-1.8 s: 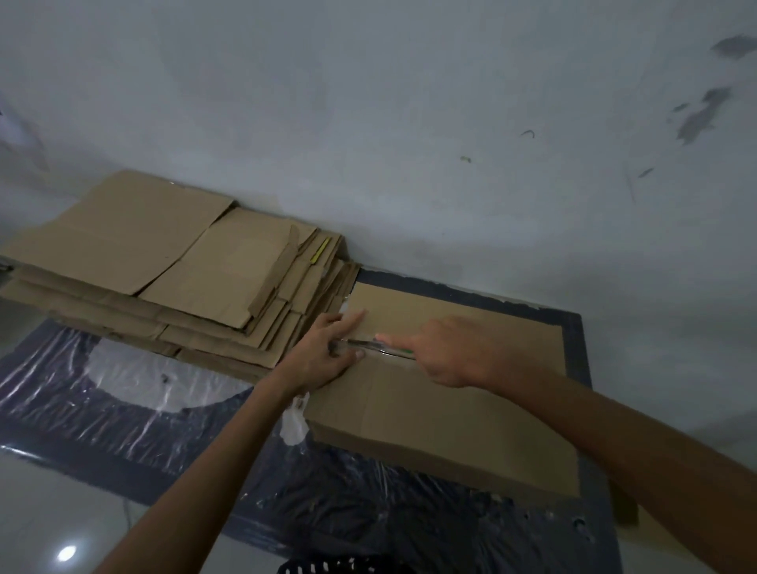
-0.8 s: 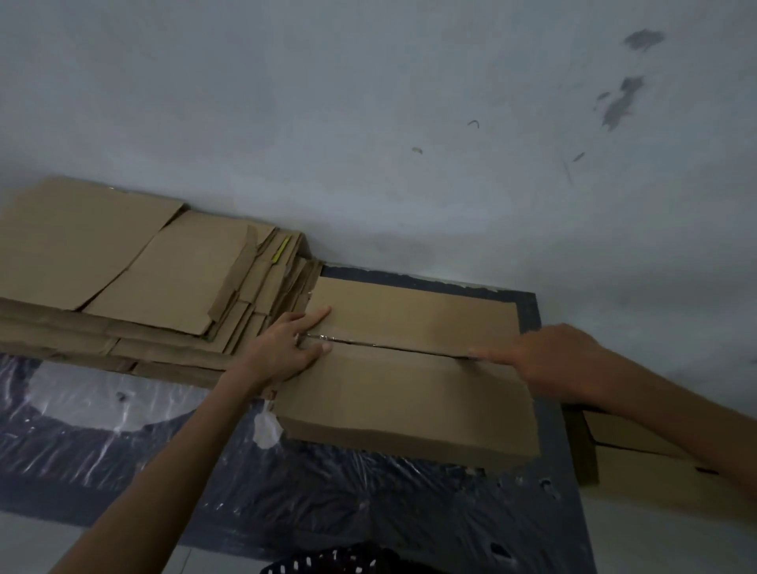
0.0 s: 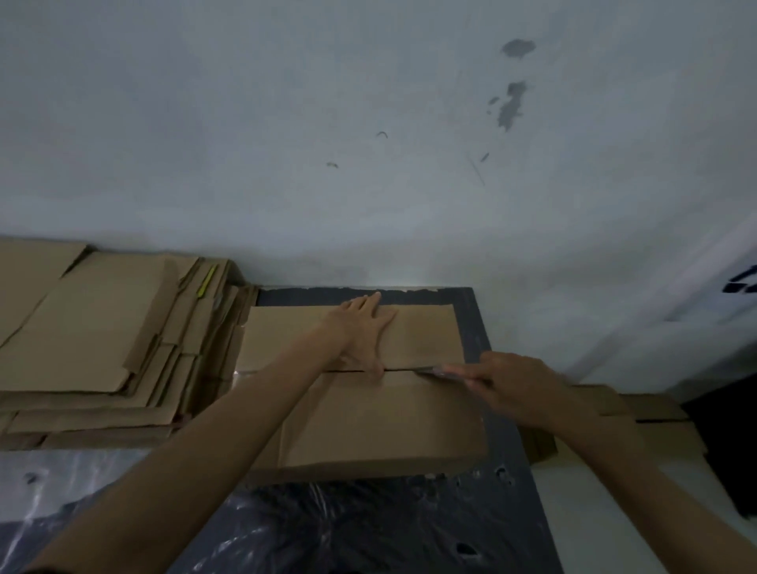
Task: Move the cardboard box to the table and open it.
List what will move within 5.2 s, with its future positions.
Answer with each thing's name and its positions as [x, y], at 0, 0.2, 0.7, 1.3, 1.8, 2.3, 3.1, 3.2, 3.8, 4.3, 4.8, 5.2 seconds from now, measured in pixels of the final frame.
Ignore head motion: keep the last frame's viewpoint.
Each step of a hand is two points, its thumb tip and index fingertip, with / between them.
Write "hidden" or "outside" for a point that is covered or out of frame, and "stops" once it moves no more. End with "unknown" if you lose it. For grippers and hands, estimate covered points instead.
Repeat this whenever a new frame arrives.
brown cardboard box marked PICO: [361, 391] [357, 391] [351, 389] [346, 390] [343, 390] [334, 397] [316, 413] [313, 414] [332, 445] [327, 457] stops
green and clear utility knife: [447, 374] [439, 377] [452, 382] [464, 389] [461, 387] [456, 394] [445, 393] [446, 403] [454, 452] [454, 476] stops
left hand: [383, 374]/[394, 301] [386, 377]/[398, 298] [379, 379]/[395, 307] [384, 378]/[397, 310] [405, 379]/[423, 303] [394, 379]/[408, 313] [381, 383]/[393, 327] [378, 386]/[389, 333] [398, 437]/[420, 376] [400, 449]/[414, 380] [399, 453]/[415, 385] [396, 447]/[415, 381]
right hand: [460, 368]/[430, 351] [458, 372]/[434, 359] [476, 398]/[451, 370] [467, 408]/[453, 376] [463, 406]/[450, 374] [462, 414]/[448, 387] [448, 409]/[432, 385] [453, 411]/[437, 395] [470, 459]/[451, 434] [465, 496]/[455, 463] [460, 486]/[455, 454] [460, 486]/[453, 453]

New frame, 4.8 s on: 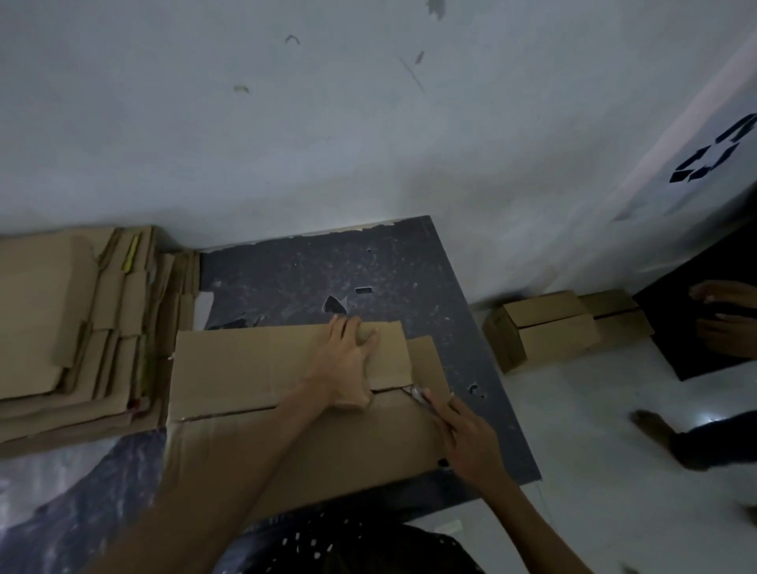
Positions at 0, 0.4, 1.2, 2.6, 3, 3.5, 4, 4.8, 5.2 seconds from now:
brown cardboard box marked PICO: [296, 417] [294, 412] [294, 406] [301, 437] [287, 446] [289, 442] [285, 447] [290, 441] [290, 441]
green and clear utility knife: [426, 402] [427, 404] [432, 375] [352, 380] [330, 396] [376, 385] [423, 379] stops
left hand: [371, 392]/[377, 324] [366, 386]/[377, 320] [361, 384]/[370, 367] [196, 570]/outside [159, 537]/outside [287, 419]/[270, 369] [371, 396]/[364, 320] [359, 406]/[375, 333] [361, 399]/[367, 346]
right hand: [433, 409]/[425, 381] [432, 409]/[423, 381] [396, 393]/[424, 375] [343, 411]/[363, 399] [318, 414]/[347, 403] [381, 405]/[374, 381] [388, 406]/[416, 369] [387, 406]/[412, 386] [388, 405]/[409, 377]

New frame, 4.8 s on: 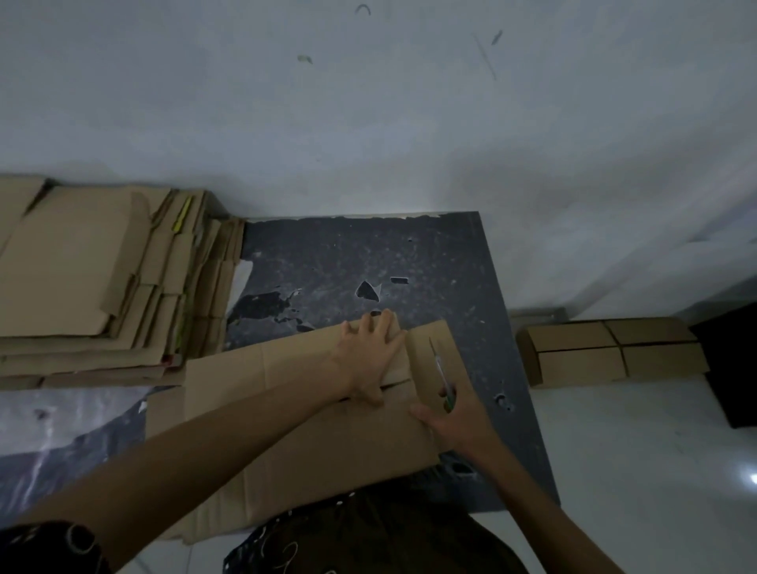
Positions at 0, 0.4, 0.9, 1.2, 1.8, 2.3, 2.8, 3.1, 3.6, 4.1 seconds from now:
green and clear utility knife: [445, 385] [445, 384] [442, 406] [429, 394] [467, 385] [420, 348] [438, 353] [436, 378] [446, 399] [410, 369]
left hand: [379, 398]/[406, 327] [383, 392]/[396, 339] [388, 390]/[404, 325] [385, 391]/[403, 324] [383, 372]/[391, 328] [396, 401]/[378, 387] [401, 413]/[379, 400] [403, 416]/[379, 400] [403, 409]/[381, 405] [383, 384]/[383, 375]
right hand: [408, 404]/[437, 388] [410, 403]/[435, 378] [459, 417]/[444, 388] [454, 409]/[434, 382] [461, 396]/[461, 381] [393, 368]/[417, 346] [442, 368]/[434, 361] [446, 371]/[453, 377] [439, 391]/[465, 408] [419, 374]/[415, 392]

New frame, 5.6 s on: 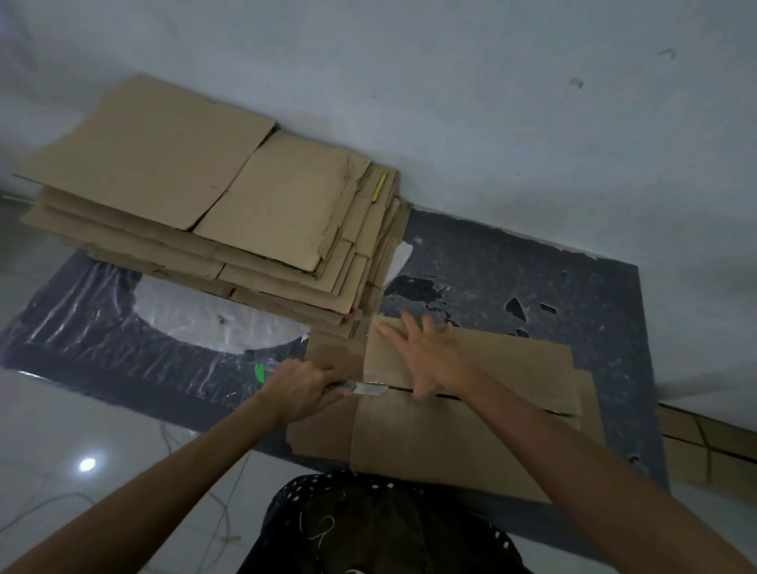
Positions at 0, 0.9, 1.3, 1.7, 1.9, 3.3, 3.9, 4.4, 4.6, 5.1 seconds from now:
brown cardboard box marked PICO: [461, 408] [463, 407] [461, 405] [463, 404] [462, 404] [458, 400] [457, 397] [461, 401] [465, 402] [476, 396]
green and clear utility knife: [331, 385] [339, 388] [353, 388] [307, 387] [319, 390] [343, 371] [346, 395] [267, 387] [253, 397] [258, 406]
left hand: [350, 380]/[339, 381] [356, 385]/[345, 384] [380, 385]/[353, 395] [368, 375]/[341, 380] [350, 393]/[339, 376] [343, 359]/[336, 372] [355, 383]/[335, 402] [271, 399]/[261, 390] [270, 391]/[251, 378] [393, 300]/[398, 297]
right hand: [417, 395]/[380, 321] [421, 398]/[385, 321] [420, 398]/[384, 320] [421, 398]/[390, 319] [417, 399]/[389, 322] [384, 382]/[391, 383] [356, 405]/[373, 389] [371, 402]/[377, 385] [393, 385]/[396, 389] [481, 479]/[483, 413]

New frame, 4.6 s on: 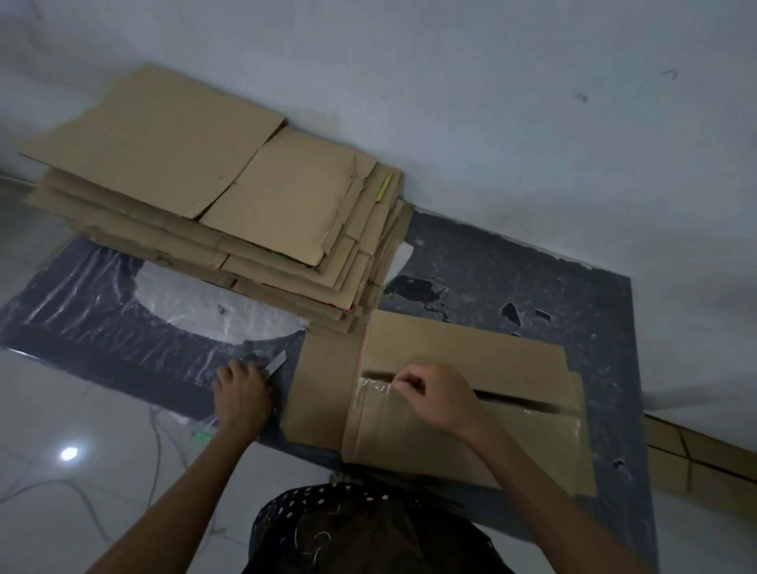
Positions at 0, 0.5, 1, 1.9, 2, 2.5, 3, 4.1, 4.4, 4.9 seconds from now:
brown cardboard box marked PICO: [461, 400] [472, 395] [464, 402] [569, 399] [609, 386] [578, 356] [594, 375] [565, 318] [579, 311] [550, 322]
left hand: [268, 383]/[249, 370] [395, 298]/[399, 296] [442, 374]/[400, 307] [482, 351]/[471, 279] [527, 354]/[513, 269] [521, 427]/[502, 370] [465, 280]/[485, 253] [487, 350]/[488, 349] [525, 336]/[531, 315] [519, 380]/[520, 381]
right hand: [392, 381]/[394, 386] [474, 475]/[478, 412] [502, 482]/[551, 398] [693, 372]/[680, 372] [745, 365]/[728, 357] [659, 400]/[658, 389] [661, 376]/[687, 342] [503, 383]/[545, 333] [503, 342]/[528, 318] [587, 362]/[568, 349]

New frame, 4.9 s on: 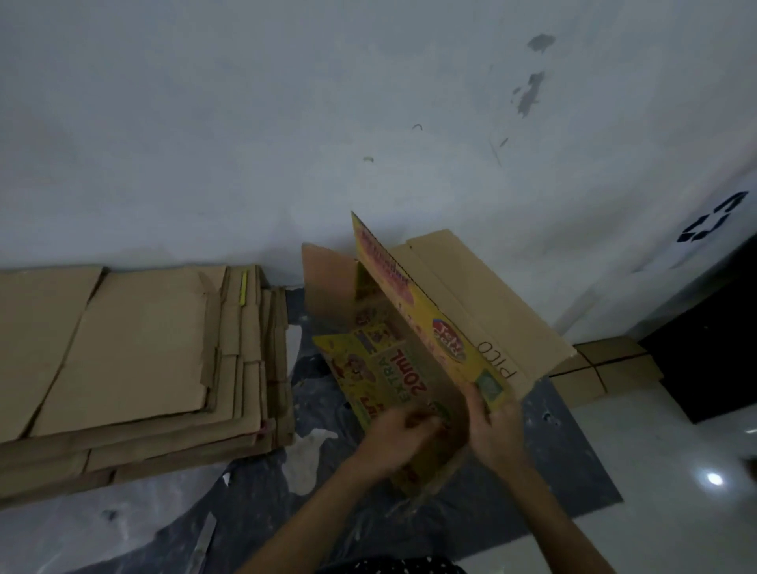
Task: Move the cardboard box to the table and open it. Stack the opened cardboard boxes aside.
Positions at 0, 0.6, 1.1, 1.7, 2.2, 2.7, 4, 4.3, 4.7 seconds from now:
brown cardboard box marked PICO: [432, 349] [411, 353] [378, 370] [373, 399] [369, 401] [345, 360] [146, 354] [171, 342] [208, 334]
left hand: [435, 411]/[438, 408] [283, 324]/[277, 315] [262, 368]/[261, 381] [314, 428]/[298, 436] [355, 447]/[323, 437] [319, 415]/[292, 405] outside outside outside
right hand: [469, 374]/[454, 367] [469, 377]/[457, 349] [416, 409]/[402, 374] [421, 466]/[389, 410] [476, 426]/[517, 418] [491, 390]/[498, 379] [177, 325]/[231, 297] [6, 370]/[37, 324] outside

